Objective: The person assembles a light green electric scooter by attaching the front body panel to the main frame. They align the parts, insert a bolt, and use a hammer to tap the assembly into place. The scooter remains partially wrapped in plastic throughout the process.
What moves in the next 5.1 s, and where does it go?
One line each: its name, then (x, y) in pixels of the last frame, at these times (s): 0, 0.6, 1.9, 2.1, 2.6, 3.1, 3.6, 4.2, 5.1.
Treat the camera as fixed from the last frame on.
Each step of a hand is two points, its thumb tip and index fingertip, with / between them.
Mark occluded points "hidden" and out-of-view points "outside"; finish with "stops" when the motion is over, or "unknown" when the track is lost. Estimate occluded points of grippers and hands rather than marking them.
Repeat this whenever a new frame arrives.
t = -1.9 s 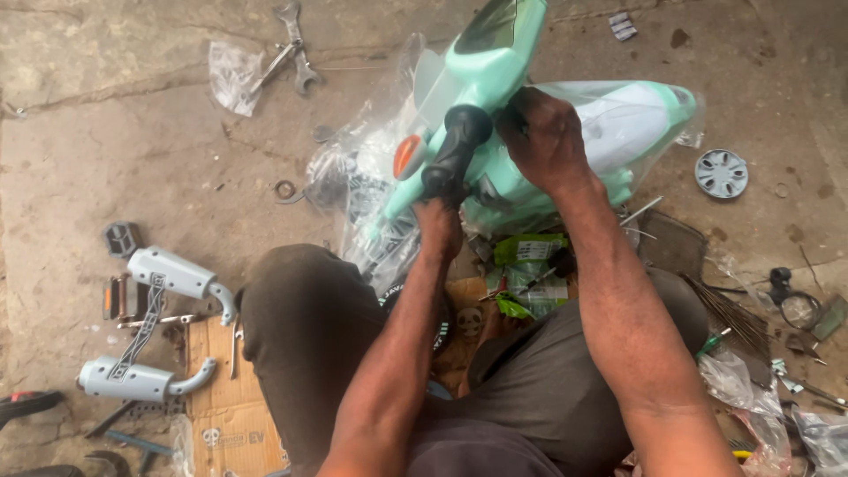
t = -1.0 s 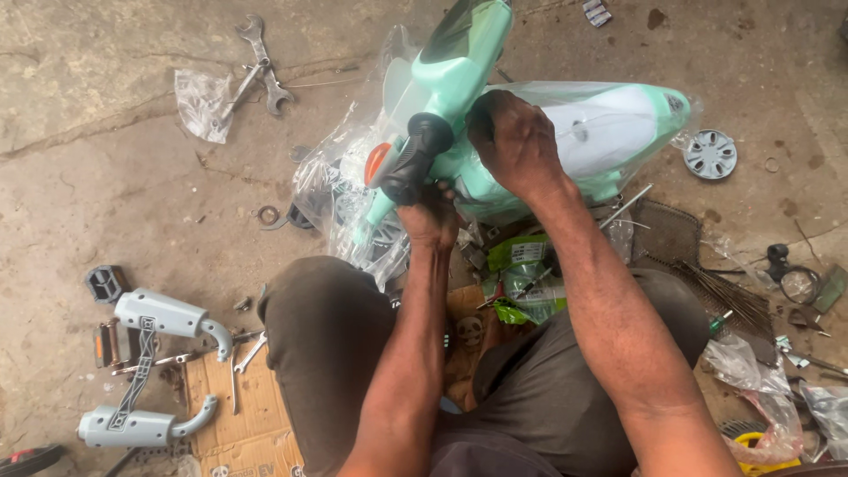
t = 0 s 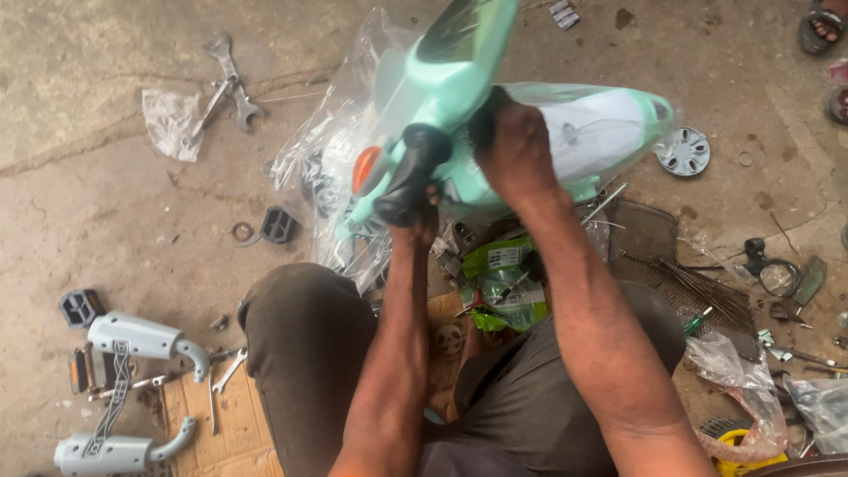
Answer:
light green toy scooter in plastic wrap: (466, 162) (469, 157) (422, 166) (434, 162) (455, 157) (448, 161) (458, 157) (504, 152) (397, 194)
left hand: (393, 175)/(417, 151) (401, 166)/(405, 152) (378, 179)/(371, 171) (393, 177)/(388, 172) (414, 176)/(408, 166) (412, 181)/(405, 167) (420, 167)/(412, 152) (457, 163)/(448, 138) (328, 205)/(331, 196)
right hand: (475, 113)/(476, 118) (459, 132)/(463, 136) (421, 160)/(435, 144) (438, 138)/(445, 120) (461, 137)/(450, 89) (433, 111)/(437, 112) (448, 124)/(460, 123) (513, 113)/(514, 107) (328, 155)/(324, 150)

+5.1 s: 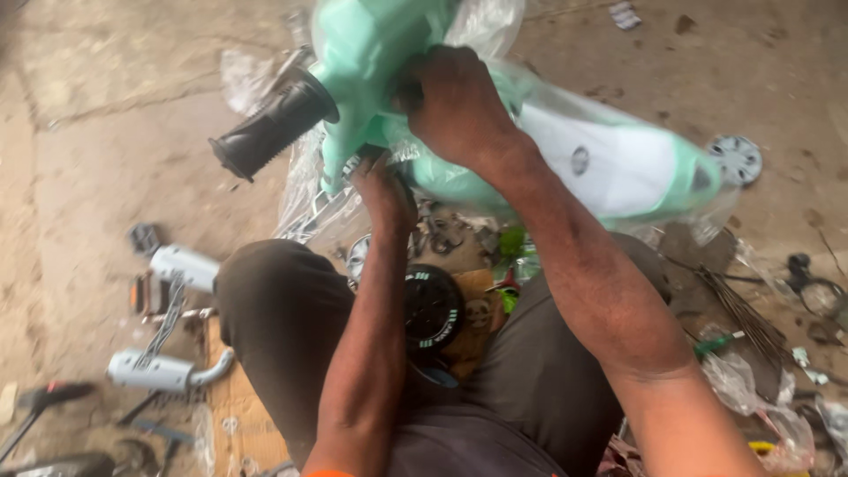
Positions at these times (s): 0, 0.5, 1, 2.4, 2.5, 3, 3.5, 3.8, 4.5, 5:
light green toy scooter in plastic wrap: (457, 148) (419, 188) (443, 172) (449, 115) (446, 113) (420, 102) (432, 119) (440, 122) (411, 132) (406, 114)
left hand: (387, 158)/(391, 150) (380, 165)/(385, 154) (380, 154)/(399, 137) (422, 56)/(420, 42) (418, 40)/(417, 50) (396, 37)/(399, 42) (386, 60)/(395, 46) (401, 70)/(404, 57) (334, 53)/outside (379, 66)/(347, 18)
right hand: (408, 94)/(406, 90) (388, 141)/(384, 127) (425, 114)/(425, 99) (488, 91)/(495, 71) (478, 95)/(483, 76) (444, 59)/(464, 62) (458, 80)/(467, 82) (483, 65)/(491, 87) (456, 92)/(462, 88) (450, 63)/(449, 66)

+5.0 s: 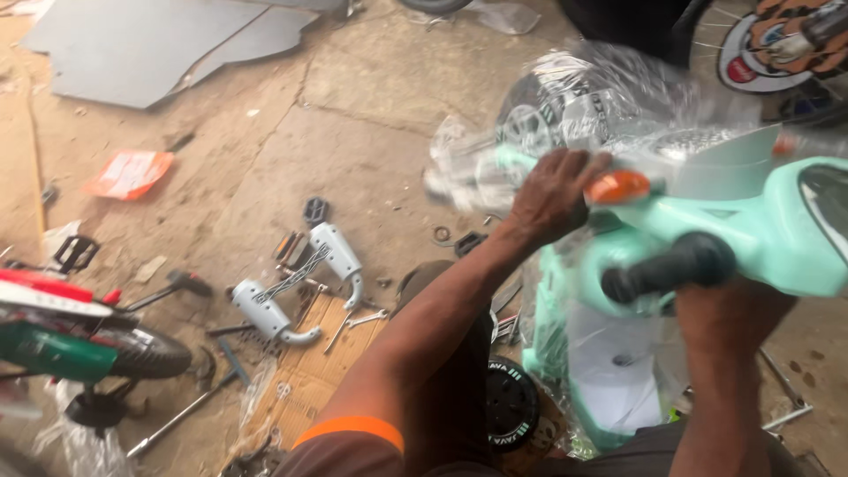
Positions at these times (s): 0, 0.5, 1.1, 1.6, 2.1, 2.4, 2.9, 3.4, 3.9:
light green toy scooter in plastic wrap: (623, 245) (636, 254) (643, 246) (640, 248) (648, 256) (642, 263) (645, 249) (643, 258) (648, 257)
left hand: (607, 198)/(608, 159) (586, 181)/(597, 146) (600, 162)/(624, 136) (596, 173)/(623, 137) (620, 168)/(635, 144) (614, 159)/(645, 134) (609, 164)/(624, 135) (611, 168)/(644, 138) (607, 171)/(632, 145)
right hand: (701, 235)/(697, 235) (690, 239)/(691, 221) (712, 222)/(716, 229) (681, 225)/(695, 214) (735, 220)/(732, 201) (727, 231)/(742, 210) (716, 209)/(730, 197) (736, 228)/(745, 224) (722, 228)/(719, 218)

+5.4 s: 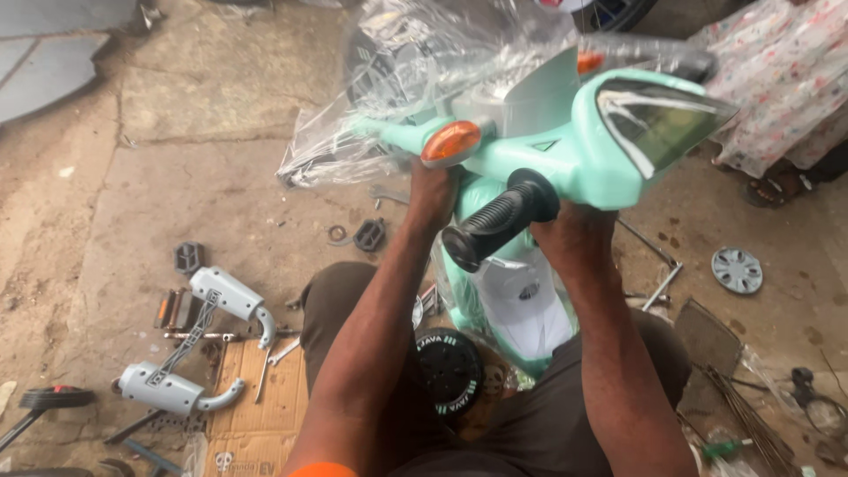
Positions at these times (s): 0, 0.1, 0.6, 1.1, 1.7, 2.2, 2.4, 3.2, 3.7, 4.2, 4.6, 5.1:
light green toy scooter in plastic wrap: (501, 199) (499, 203) (497, 207) (501, 203) (489, 193) (463, 185) (453, 194) (491, 215) (496, 195) (481, 208) (493, 214) (488, 213)
left hand: (460, 150)/(465, 136) (463, 152)/(467, 138) (471, 173)/(469, 169) (460, 159)/(465, 162) (467, 142)/(476, 142) (441, 141)/(444, 135) (414, 130)/(428, 122) (457, 154)/(463, 155) (463, 160)/(464, 159) (444, 164)/(452, 158) (489, 198)/(464, 168) (459, 178)/(447, 157)
right hand: (534, 188)/(543, 168) (545, 197)/(548, 172) (528, 178)/(535, 166) (535, 167)/(544, 141) (534, 167)/(546, 152) (485, 154)/(501, 165) (474, 169)/(481, 159) (525, 161)/(527, 141) (534, 151)/(538, 141) (512, 170)/(508, 149) (529, 180)/(528, 152) (516, 180)/(510, 155)

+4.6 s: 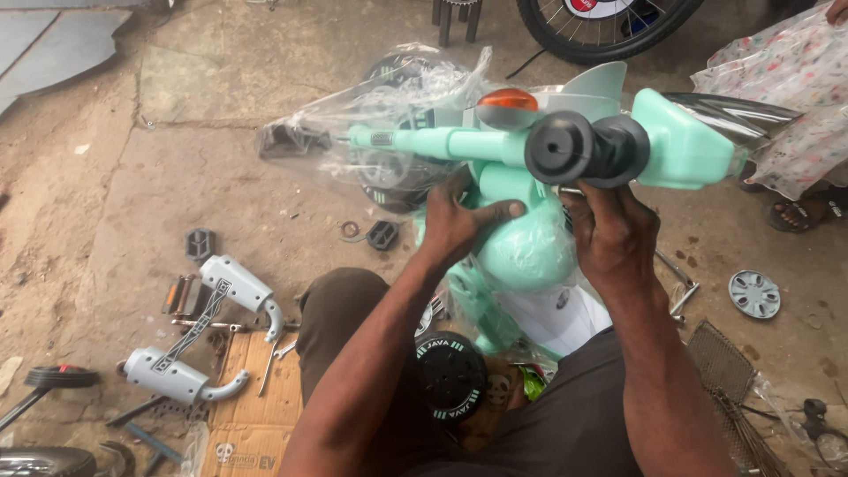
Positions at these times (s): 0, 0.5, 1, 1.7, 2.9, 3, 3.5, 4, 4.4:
light green toy scooter in plastic wrap: (523, 225) (520, 225) (512, 233) (548, 254) (592, 245) (611, 247) (713, 276) (750, 276) (750, 247)
left hand: (520, 208)/(493, 175) (491, 186)/(477, 163) (483, 178)/(485, 179) (538, 241)/(519, 200) (562, 230)/(555, 179) (579, 228)/(567, 173) (702, 265)/(674, 205) (764, 271)/(726, 235) (779, 245)/(739, 243)
right hand: (566, 193)/(569, 166) (554, 194)/(552, 168) (542, 205)/(542, 185) (600, 228)/(592, 204) (670, 205)/(672, 201) (694, 207)/(692, 201) (823, 246)/(839, 238) outside outside

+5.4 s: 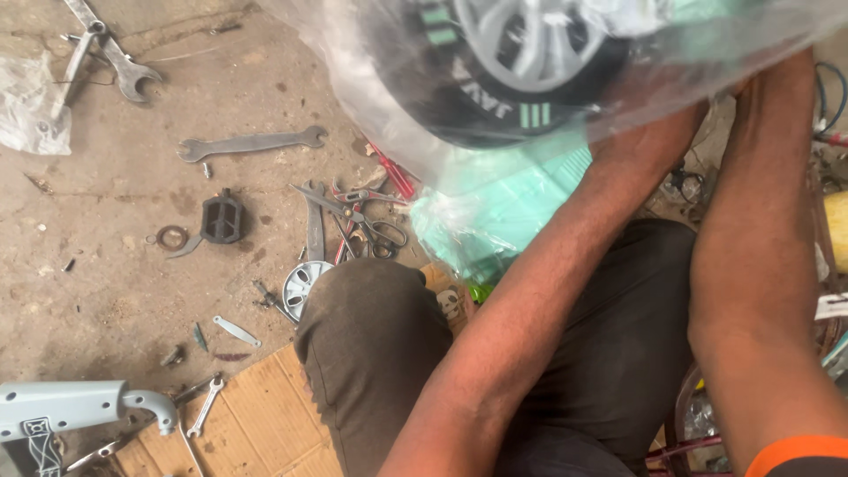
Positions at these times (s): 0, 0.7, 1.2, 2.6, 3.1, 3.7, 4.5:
light green toy scooter in plastic wrap: (610, 80) (602, 56) (539, 96) (510, 172) (608, 140) (692, 134) (667, 147)
left hand: (695, 72)/(689, 69) (674, 81)/(649, 63) (517, 10)/(464, 7) (421, 139)/(423, 127) (558, 67)/(538, 91) (645, 72)/(621, 71) (605, 119)/(599, 123)
right hand: outside outside outside (593, 102)/(601, 92) (702, 94)/(695, 83) (802, 108)/(804, 79) (762, 97)/(758, 96)

